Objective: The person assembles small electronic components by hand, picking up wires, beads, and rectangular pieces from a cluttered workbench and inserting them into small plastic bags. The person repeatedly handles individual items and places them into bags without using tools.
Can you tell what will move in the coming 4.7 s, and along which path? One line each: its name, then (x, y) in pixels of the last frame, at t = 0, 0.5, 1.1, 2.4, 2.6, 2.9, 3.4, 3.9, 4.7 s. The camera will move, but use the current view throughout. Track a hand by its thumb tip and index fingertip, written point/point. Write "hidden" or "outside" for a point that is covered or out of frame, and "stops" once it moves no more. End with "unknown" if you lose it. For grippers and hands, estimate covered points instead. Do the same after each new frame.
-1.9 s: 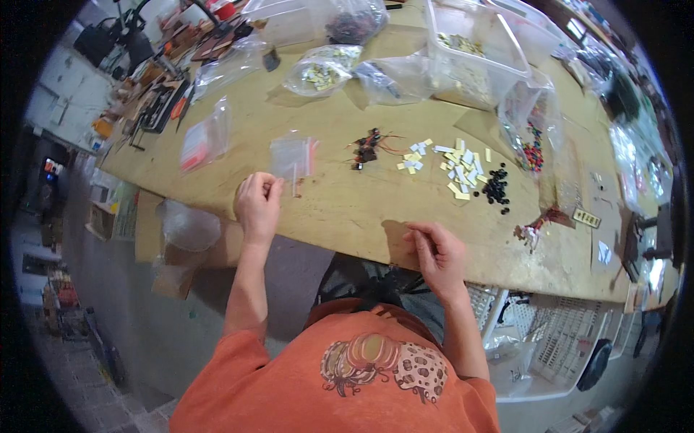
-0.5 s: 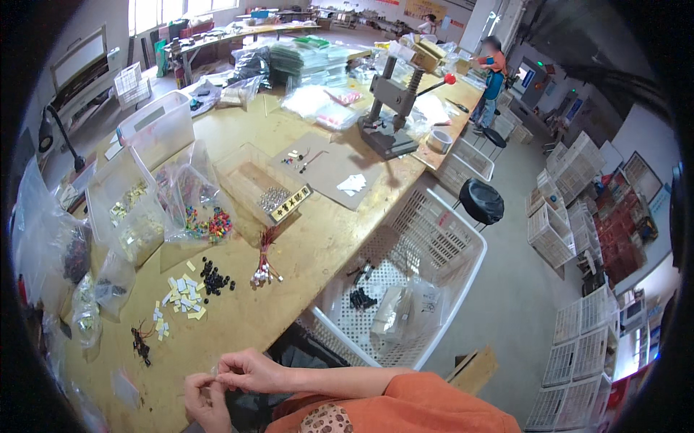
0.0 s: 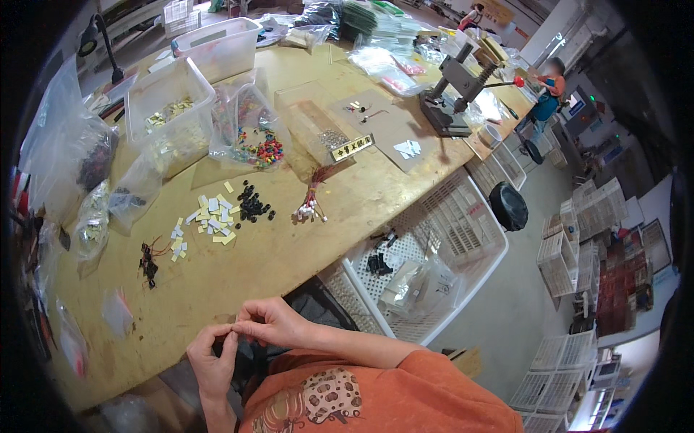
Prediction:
small clear zip bag: (230, 327) (236, 320) (263, 310) (265, 293) (264, 292) (264, 292) (271, 296) stops
bunch of white strips: (407, 148) (407, 148) (407, 148) (401, 152) (397, 153) (393, 161) (370, 190) stops
left hand: (234, 334)/(230, 328) (234, 323)/(231, 324) (263, 328)/(266, 323) (256, 304)/(254, 307) (256, 303)/(255, 306) (259, 303)/(256, 305) (262, 303)/(258, 306) (266, 303)/(260, 307) (267, 305)/(264, 308)
right hand: (234, 326)/(243, 330) (240, 319)/(249, 320) (266, 303)/(272, 310) (395, 160)/(421, 138) (395, 162)/(407, 147) (399, 160)/(406, 146) (371, 189)/(375, 167) (371, 190)/(377, 184) (381, 181)/(381, 179)

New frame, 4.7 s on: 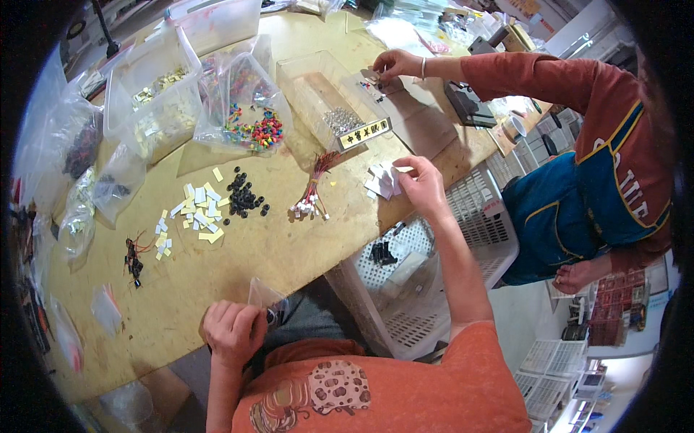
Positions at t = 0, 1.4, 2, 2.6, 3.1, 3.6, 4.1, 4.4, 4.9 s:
right hand: (394, 172)/(395, 170) (416, 158)/(417, 157) (378, 182)/(384, 181) (385, 168)/(386, 169) (375, 181)/(375, 181) (368, 206)/(367, 183) (356, 203)/(358, 196) (359, 206)/(361, 198) (365, 196)/(367, 194)

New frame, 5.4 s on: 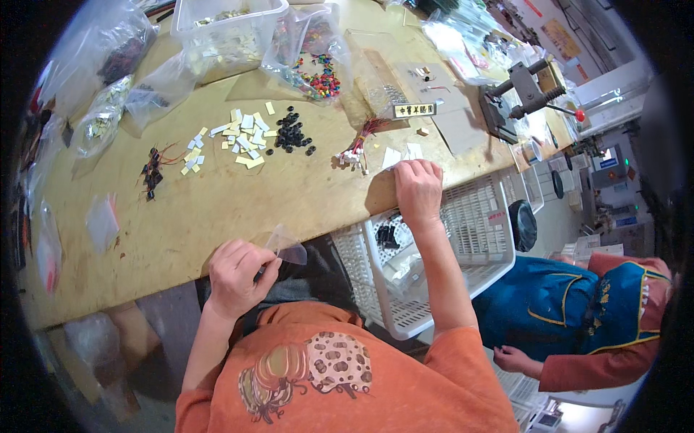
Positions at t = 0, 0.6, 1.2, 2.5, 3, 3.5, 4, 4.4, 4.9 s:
small clear zip bag: (286, 246) (293, 247) (292, 267) (293, 276) (282, 265) (284, 294) (285, 283) (292, 301) (288, 296)
single white strip: hidden (341, 212) (298, 264) hidden (289, 257) (289, 277) (283, 270) (287, 287) (283, 299)
left hand: (274, 258)/(267, 261) (277, 260)/(274, 258) (280, 281)/(278, 277) (286, 286)/(282, 284) (275, 272)/(268, 268) (283, 290)/(273, 288) (276, 281)/(267, 279) (285, 292)/(276, 296) (277, 286)/(271, 281)
right hand: (400, 173)/(399, 170) (359, 216)/(355, 213) (303, 267)/(304, 260) (311, 296)/(300, 291) (293, 274)/(288, 266) (301, 291)/(293, 283) (299, 283)/(297, 275) (298, 294)/(298, 283) (298, 288)/(293, 279)

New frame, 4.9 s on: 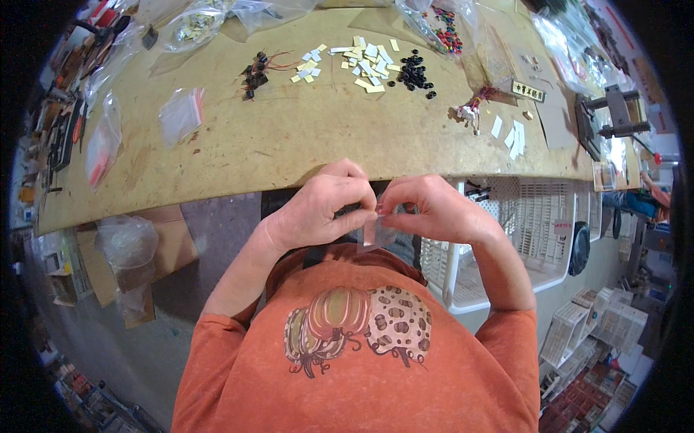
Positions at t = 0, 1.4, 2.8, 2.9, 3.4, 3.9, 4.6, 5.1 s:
small clear zip bag: (375, 231) (346, 211) (319, 161) (317, 162) (312, 166) (331, 192) (358, 192) (364, 193)
single white strip: (370, 232) (343, 213) hidden hidden hidden hidden hidden hidden
black component with thin red wires: hidden (250, 95) (191, 81) (203, 86) (292, 168) (323, 188) (362, 204) hidden
left hand: (368, 217)/(364, 210) (259, 97)/(243, 92) (187, 91)/(174, 75) (202, 100)/(187, 82) (281, 176)/(281, 158) (321, 201)/(316, 180) (309, 79)/(310, 72) (348, 88)/(351, 79)
right hand: (388, 225)/(385, 214) (369, 201)/(368, 195) (343, 174)/(338, 165) (342, 174)/(335, 165) (341, 184)/(322, 170) (346, 197)/(330, 182) (377, 200)/(376, 191) (380, 202)/(382, 193)

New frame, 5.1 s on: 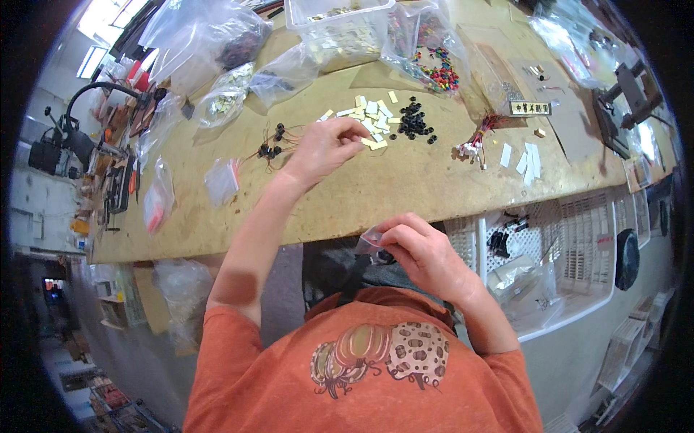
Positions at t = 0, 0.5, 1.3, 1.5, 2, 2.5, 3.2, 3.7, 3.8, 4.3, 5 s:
small clear zip bag: (372, 242) (374, 236) (386, 218) (386, 215) (378, 221) (387, 225) (405, 226) (430, 227) (432, 221) (429, 218) (428, 214)
larger yellow rectangular pad: (367, 142) hidden hidden hidden (367, 203) hidden hidden hidden hidden hidden hidden
left hand: (358, 147)/(360, 138) (348, 151)/(346, 144) (376, 203)/(371, 193) (381, 206)/(376, 197) (370, 208)/(365, 195) (381, 201)/(378, 194) (399, 209)/(392, 203) (408, 197)/(410, 195) (394, 166)/(395, 164) (393, 140)/(394, 133) (410, 139)/(410, 135)
right hand: (387, 249)/(387, 241) (388, 249)/(387, 240) (404, 229)/(394, 215) (398, 231)/(388, 217) (387, 230)/(379, 221) (391, 224)/(390, 214) (413, 220)/(417, 212) (436, 229)/(440, 216) (444, 224)/(448, 215) (449, 220)/(449, 213) (449, 214)/(447, 207)

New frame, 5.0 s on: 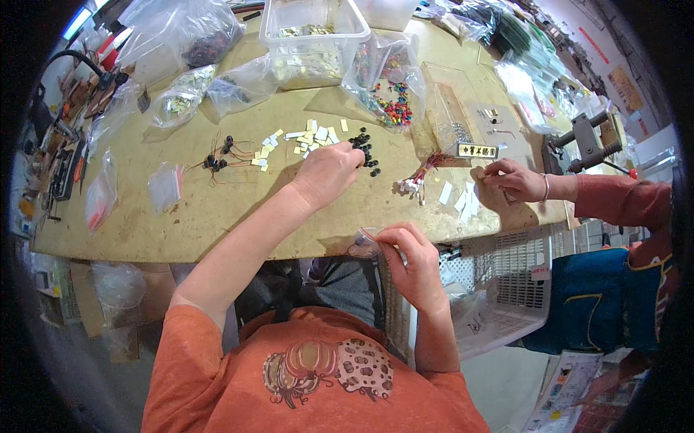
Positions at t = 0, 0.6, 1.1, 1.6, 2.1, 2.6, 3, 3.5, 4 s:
small clear zip bag: (363, 244) (346, 231) (344, 226) (360, 231) (417, 144) (415, 162) (421, 136) (435, 150) (344, 190)
small black round bead: (361, 162) (360, 221) hidden hidden hidden hidden hidden hidden hidden
left hand: (353, 167)/(353, 164) (354, 218)/(361, 212) (342, 222)/(340, 216) (354, 218)/(348, 214) (411, 159)/(400, 141) (411, 177)/(399, 158) (414, 169)/(403, 144) (416, 168)/(417, 158) (332, 184)/(334, 177)
right hand: (384, 245)/(383, 238) (364, 236)/(363, 230) (357, 232)/(355, 226) (426, 199)/(427, 193) (420, 196)/(425, 196) (414, 193)/(417, 190) (424, 181)/(419, 168) (425, 182)/(417, 176) (421, 193)/(411, 191)

